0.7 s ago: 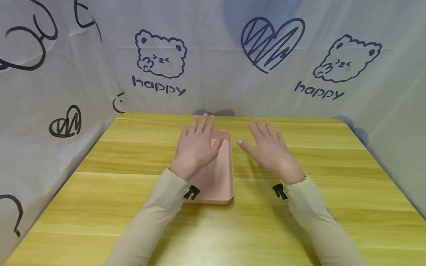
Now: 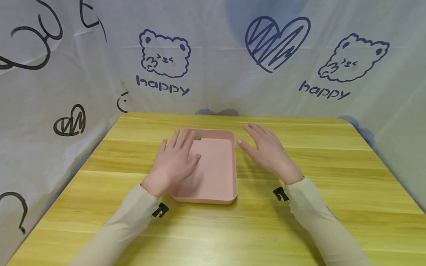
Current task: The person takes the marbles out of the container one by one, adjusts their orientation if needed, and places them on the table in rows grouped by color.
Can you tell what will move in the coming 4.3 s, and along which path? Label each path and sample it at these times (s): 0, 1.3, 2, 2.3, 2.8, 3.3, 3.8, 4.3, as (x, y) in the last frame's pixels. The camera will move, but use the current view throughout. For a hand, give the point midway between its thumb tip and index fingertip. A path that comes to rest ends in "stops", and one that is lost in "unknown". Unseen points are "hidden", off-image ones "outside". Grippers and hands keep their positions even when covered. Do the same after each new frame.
left hand: (197, 142) (189, 163) (188, 165) stops
right hand: (238, 134) (231, 134) (230, 138) (226, 140) unknown

